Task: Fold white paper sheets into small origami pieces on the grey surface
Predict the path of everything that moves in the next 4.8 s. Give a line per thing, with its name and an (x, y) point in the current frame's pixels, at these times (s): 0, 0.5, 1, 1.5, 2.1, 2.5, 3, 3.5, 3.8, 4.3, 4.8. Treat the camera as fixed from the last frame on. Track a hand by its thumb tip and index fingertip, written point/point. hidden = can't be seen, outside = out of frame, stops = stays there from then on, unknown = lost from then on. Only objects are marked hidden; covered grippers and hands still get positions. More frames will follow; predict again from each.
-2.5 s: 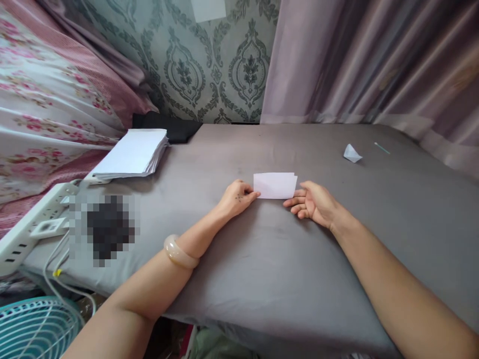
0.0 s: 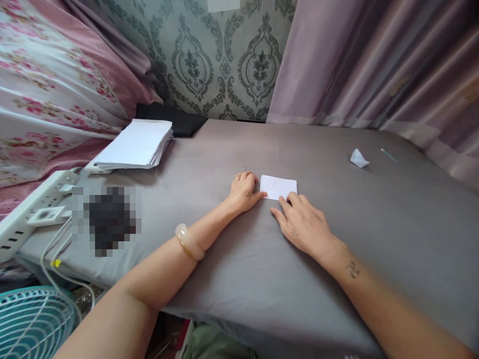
folded white paper sheet: (278, 188) (280, 188) (293, 195) (287, 198) (282, 195) (277, 190) (273, 188) (267, 185) stops
left hand: (265, 194)/(259, 183) (265, 193)/(261, 191) (281, 191)/(276, 180) (276, 183)/(276, 188) (273, 178)/(276, 180) (269, 181)/(254, 161) (260, 178)/(262, 177) (256, 201)/(261, 201) (261, 195)/(260, 199) stops
right hand: (274, 210)/(279, 200) (298, 194)/(301, 189) (297, 190)/(294, 187) (301, 183)/(305, 173) (292, 189)/(291, 189) (289, 202)/(277, 199) (286, 205)/(277, 203) (286, 198)/(283, 204) (285, 193)/(288, 199) stops

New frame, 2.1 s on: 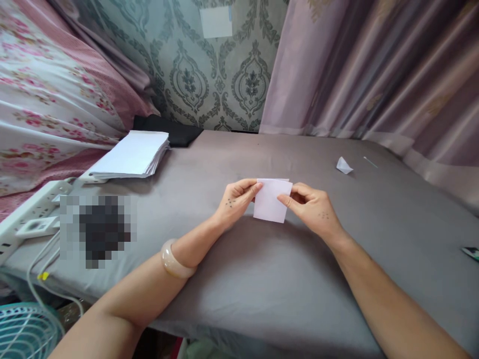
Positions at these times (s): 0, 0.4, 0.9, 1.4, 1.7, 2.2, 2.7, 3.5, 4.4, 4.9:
folded white paper sheet: (272, 200) (268, 195) (264, 194) (259, 191) stops
left hand: (263, 185)/(267, 186) (260, 187)/(246, 169) (251, 185)/(253, 184) (249, 207)/(254, 206) (254, 201)/(253, 205) (254, 202)/(254, 204) (255, 201)/(254, 204) (252, 201)/(251, 201) (253, 201)/(257, 194) (249, 195)/(241, 182)
right hand: (281, 194)/(281, 195) (280, 207)/(269, 204) (278, 210)/(269, 209) (277, 203)/(275, 209) (277, 198)/(280, 205) (277, 199)/(281, 205) (278, 198)/(281, 204) (277, 198)/(282, 203) (254, 214)/(256, 202) (261, 214)/(271, 205)

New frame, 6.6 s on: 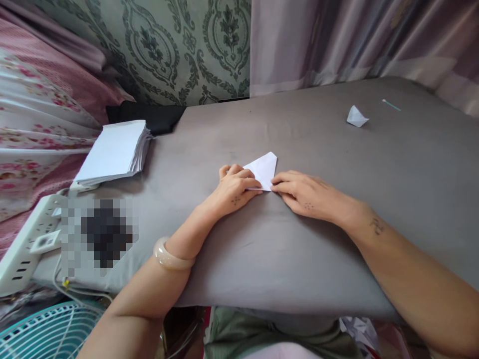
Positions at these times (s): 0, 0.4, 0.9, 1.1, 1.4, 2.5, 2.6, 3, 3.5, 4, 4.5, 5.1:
left hand: (261, 191)/(261, 190) (258, 179)/(254, 183) (255, 181)/(254, 171) (252, 178)/(251, 170) (251, 177)/(250, 169) (266, 197)/(260, 187) (267, 203)/(259, 186) (252, 189)/(244, 175) (264, 186)/(266, 186) (268, 190)/(264, 194) stops
right hand: (283, 191)/(269, 195) (286, 192)/(269, 197) (288, 193)/(265, 191) (287, 193)/(266, 194) (284, 190)/(266, 194) (275, 192)/(256, 185) (273, 194)/(256, 187) (272, 196)/(261, 196) (280, 191)/(267, 198) (274, 164)/(263, 161) (274, 165)/(263, 163) (269, 167)/(263, 167)

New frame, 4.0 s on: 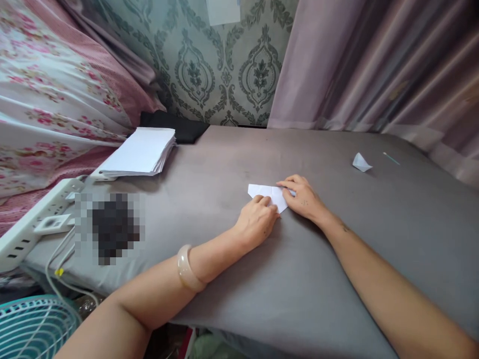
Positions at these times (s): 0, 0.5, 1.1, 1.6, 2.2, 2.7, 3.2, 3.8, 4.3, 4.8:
left hand: (279, 214)/(273, 217) (279, 214)/(274, 216) (278, 214)/(273, 215) (278, 214)/(273, 215) (276, 214)/(268, 190) (276, 215)/(266, 199) (276, 215)/(270, 198) (270, 211)/(260, 202) (257, 191)/(252, 197) (257, 187)/(254, 187)
right hand: (285, 190)/(275, 185) (286, 191)/(275, 187) (282, 192)/(275, 191) (277, 198)/(274, 195) (276, 200)/(269, 198) (290, 198)/(280, 199) (300, 203)/(284, 203) (273, 207)/(270, 194) (298, 199)/(299, 208) (296, 198)/(294, 179)

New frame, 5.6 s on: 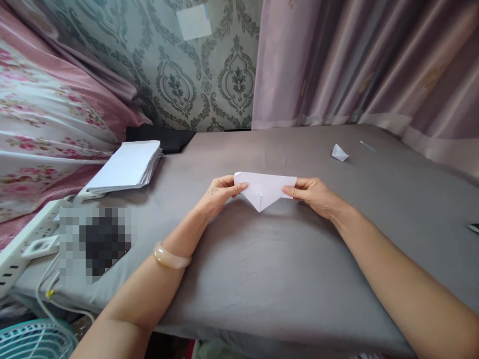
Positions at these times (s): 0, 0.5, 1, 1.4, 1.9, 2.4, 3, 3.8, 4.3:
left hand: (248, 186)/(247, 186) (244, 192)/(243, 196) (244, 198)/(243, 201) (243, 195)/(236, 201) (241, 195)/(234, 202) (240, 194)/(232, 202) (239, 195)/(235, 199) (245, 200)/(260, 198) (240, 203)/(251, 202)
right hand: (283, 189)/(278, 187) (287, 192)/(279, 196) (280, 197)/(281, 204) (281, 194)/(284, 202) (280, 195)/(286, 202) (280, 195)/(285, 202) (280, 195)/(287, 203) (287, 191)/(285, 193) (258, 211)/(256, 200)

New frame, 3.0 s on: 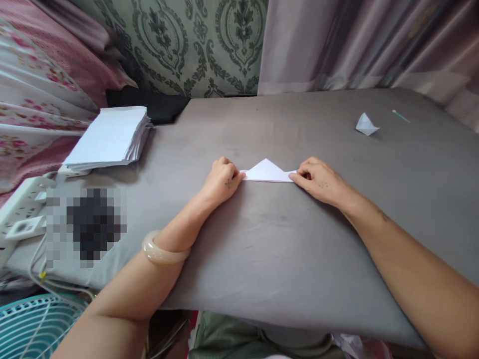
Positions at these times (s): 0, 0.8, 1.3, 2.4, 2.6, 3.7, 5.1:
folded white paper sheet: (266, 173) (271, 173) (265, 172) (271, 169) (270, 152) (259, 176) (235, 165)
left hand: (243, 175)/(238, 179) (250, 181)/(267, 178) (244, 185)/(258, 183) (252, 174)/(252, 176) (253, 165)/(255, 171) (245, 151)/(250, 152) (226, 141)/(234, 134)
right hand: (292, 175)/(299, 184) (302, 171)/(297, 173) (266, 194)/(263, 180) (311, 161)/(302, 160) (324, 138)/(302, 147) (259, 170)/(258, 158) (239, 155)/(226, 136)

